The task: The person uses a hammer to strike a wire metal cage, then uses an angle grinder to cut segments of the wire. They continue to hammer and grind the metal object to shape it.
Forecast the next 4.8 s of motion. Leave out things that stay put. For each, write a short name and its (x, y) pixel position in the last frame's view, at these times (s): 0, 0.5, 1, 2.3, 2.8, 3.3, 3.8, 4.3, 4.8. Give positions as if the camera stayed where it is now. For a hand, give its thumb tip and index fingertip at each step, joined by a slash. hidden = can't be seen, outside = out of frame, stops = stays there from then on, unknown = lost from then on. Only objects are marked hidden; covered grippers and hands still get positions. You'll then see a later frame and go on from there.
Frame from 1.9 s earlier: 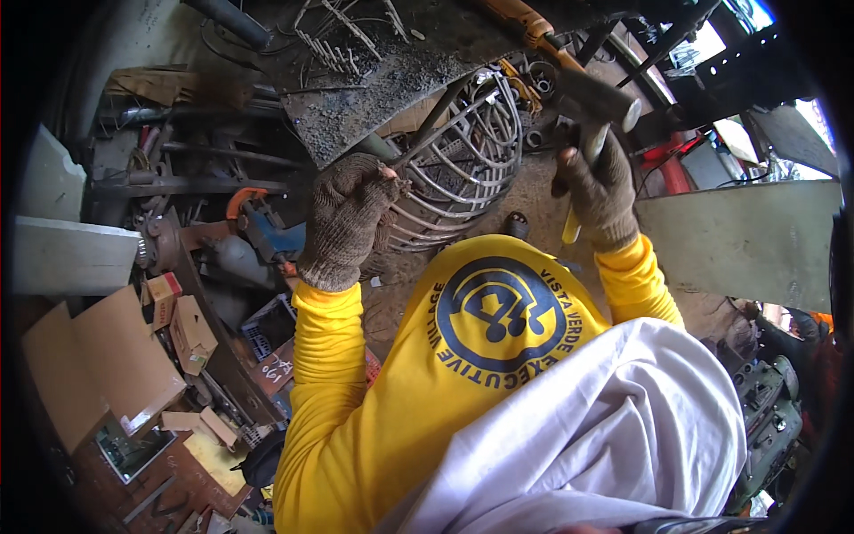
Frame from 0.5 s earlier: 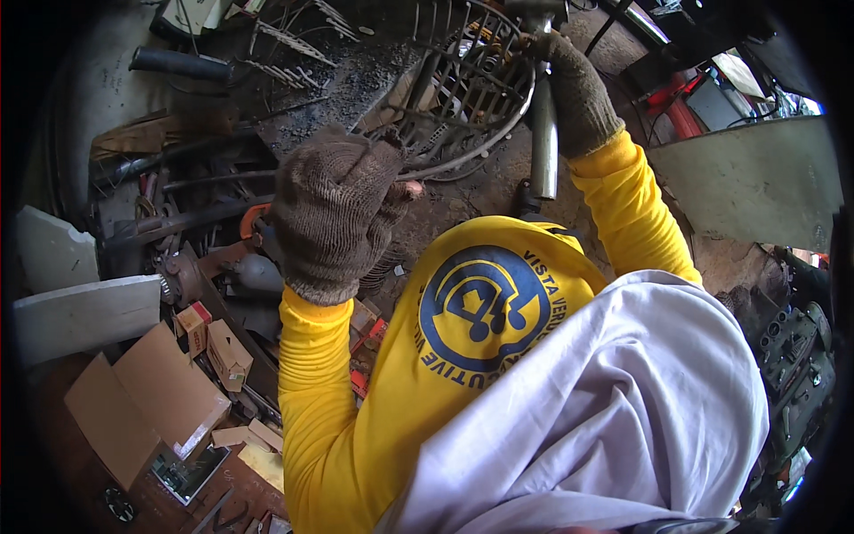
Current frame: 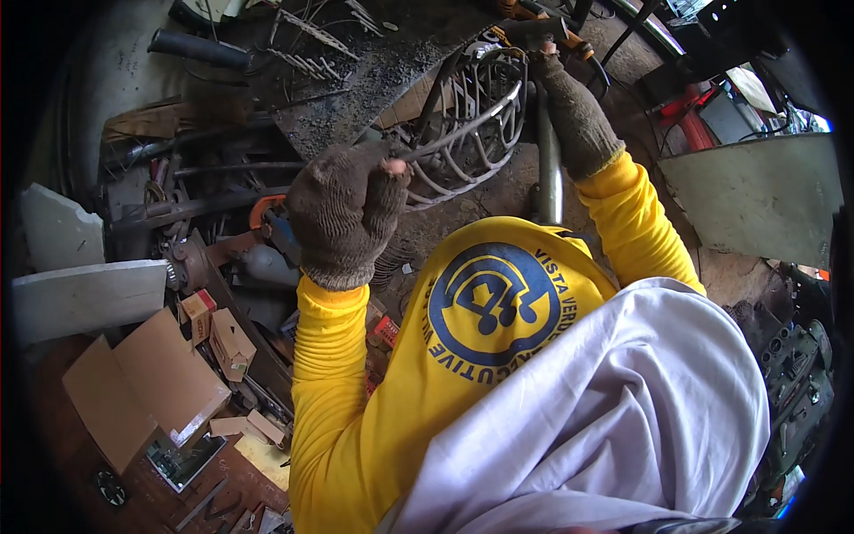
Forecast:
wire metal cage: (460, 127) (460, 132) (456, 143) (442, 133) (450, 166) (455, 169) (454, 179) (451, 180) (458, 145)
metal-handled hammer: (547, 107) (524, 87) (519, 93) (528, 162) (560, 157) (551, 126) (531, 99) (557, 141) (527, 199)
left hand: (401, 159)/(382, 147) (425, 155)/(402, 147) (423, 165)/(401, 156) (400, 126)/(383, 138) (366, 143)/(370, 153) (405, 178)/(392, 140) (411, 180)/(401, 146) (400, 173)/(388, 157) (406, 177)/(379, 173)
right hand: (540, 48)/(515, 72) (466, 147)/(518, 74) (464, 155)/(514, 104) (522, 196)/(519, 157) (538, 177)/(542, 135) (519, 156)/(536, 118) (503, 126)/(516, 93) (542, 160)/(536, 127) (512, 220)/(513, 187)

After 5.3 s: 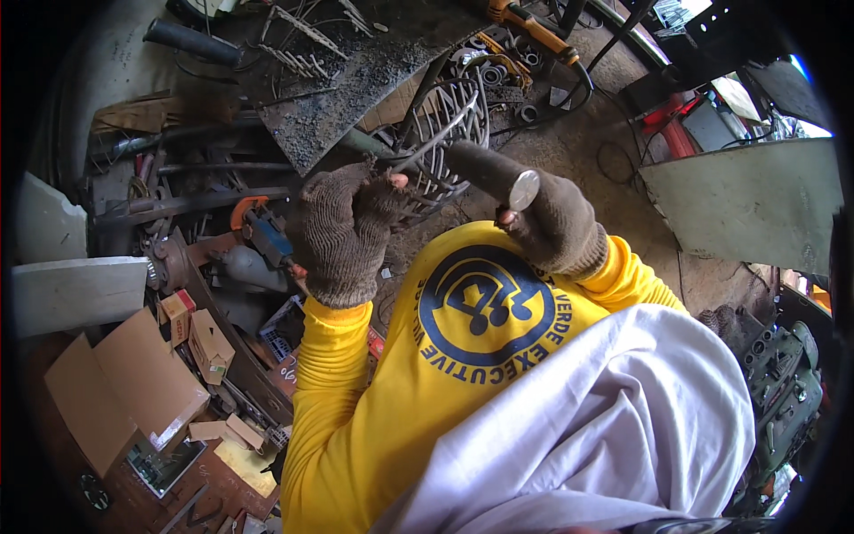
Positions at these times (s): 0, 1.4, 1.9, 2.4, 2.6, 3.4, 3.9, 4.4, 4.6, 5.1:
wire metal cage: (440, 140) (414, 130) (421, 161) (419, 161) (425, 160) (431, 137) (407, 153) (411, 150) (422, 154) (430, 173)
metal-handled hammer: (510, 200) (504, 168) (557, 151) (559, 145) (566, 121) (514, 170) (551, 140) (565, 97) (537, 78) (496, 75)
left hand: (400, 176)/(367, 170) (382, 146)/(359, 158) (338, 152)/(329, 166) (340, 155)/(326, 169) (351, 159)/(332, 167) (379, 173)/(342, 176) (296, 172)/(296, 175) (325, 144)/(316, 153) (357, 142)/(341, 150) (385, 139)/(364, 143)
right hand: (503, 219)/(504, 188) (498, 192)/(496, 167) (537, 166)/(537, 135) (540, 159)/(539, 131) (539, 138)/(539, 105) (498, 192)/(503, 157) (536, 153)/(531, 142) (544, 110)/(534, 75) (519, 97)/(513, 65) (475, 104)/(468, 62)

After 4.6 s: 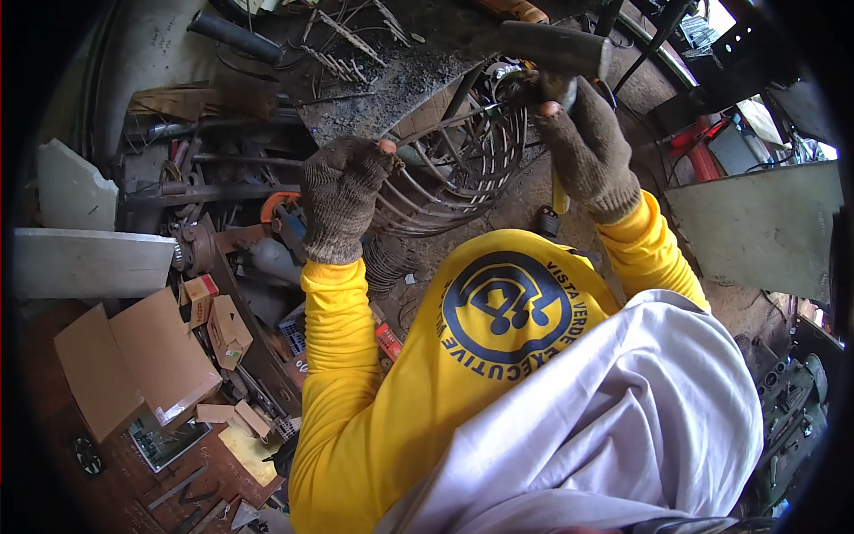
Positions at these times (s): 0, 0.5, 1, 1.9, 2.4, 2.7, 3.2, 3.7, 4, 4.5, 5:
wire metal cage: (454, 158) (456, 176) (418, 127) (338, 107) (352, 76) (359, 76) (358, 70) (347, 55) stops
metal-handled hammer: (560, 93) (527, 85) (549, 64) (449, 29) (444, 21) stops
orange angle grinder: (520, 11) (520, 11) (520, 11) (520, 11) (520, 11) (512, 20) (507, 20) (503, 7) (471, 21) (498, 24) (570, 25)
left hand: (394, 143)/(379, 150) (420, 142)/(401, 144) (356, 129)/(285, 110) (248, 97)/(262, 104) (285, 41)/(292, 51) (302, 40)/(306, 47) (305, 35)/(286, 38) (471, 56)/(440, 34) (515, 39)/(518, 33) (527, 44)/(532, 35) (602, 78)/(576, 39)
right hand: (543, 110)/(540, 81) (503, 115)/(499, 76) (506, 75)/(504, 73) (466, 50)/(471, 34) (554, 55)/(573, 43) (556, 74)/(557, 82) (549, 87)/(541, 78) (545, 104)/(549, 64) (534, 127)/(535, 83) (534, 131)/(524, 100) (574, 47)/(554, 19)

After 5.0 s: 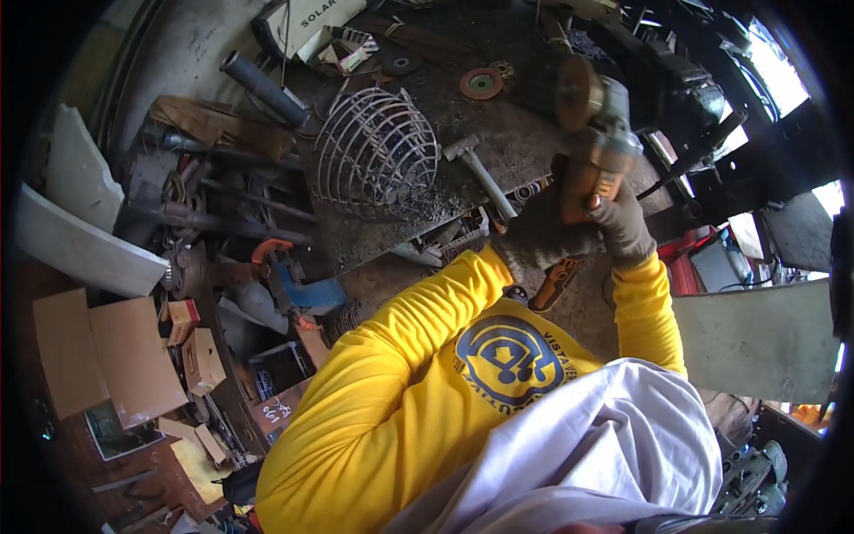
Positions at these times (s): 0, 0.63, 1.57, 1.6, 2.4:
orange angle grinder: (594, 174) (603, 189) (608, 208) (607, 207) (600, 206)
left hand: (607, 237)/(595, 188) (536, 317)/(538, 301) (552, 301)/(537, 264) (558, 300)/(545, 254) (421, 173)/(383, 160)
right hand: (591, 216)/(580, 161) (610, 198)/(604, 168) (611, 215)/(608, 182) (608, 216)/(606, 184) (585, 225)/(596, 183)

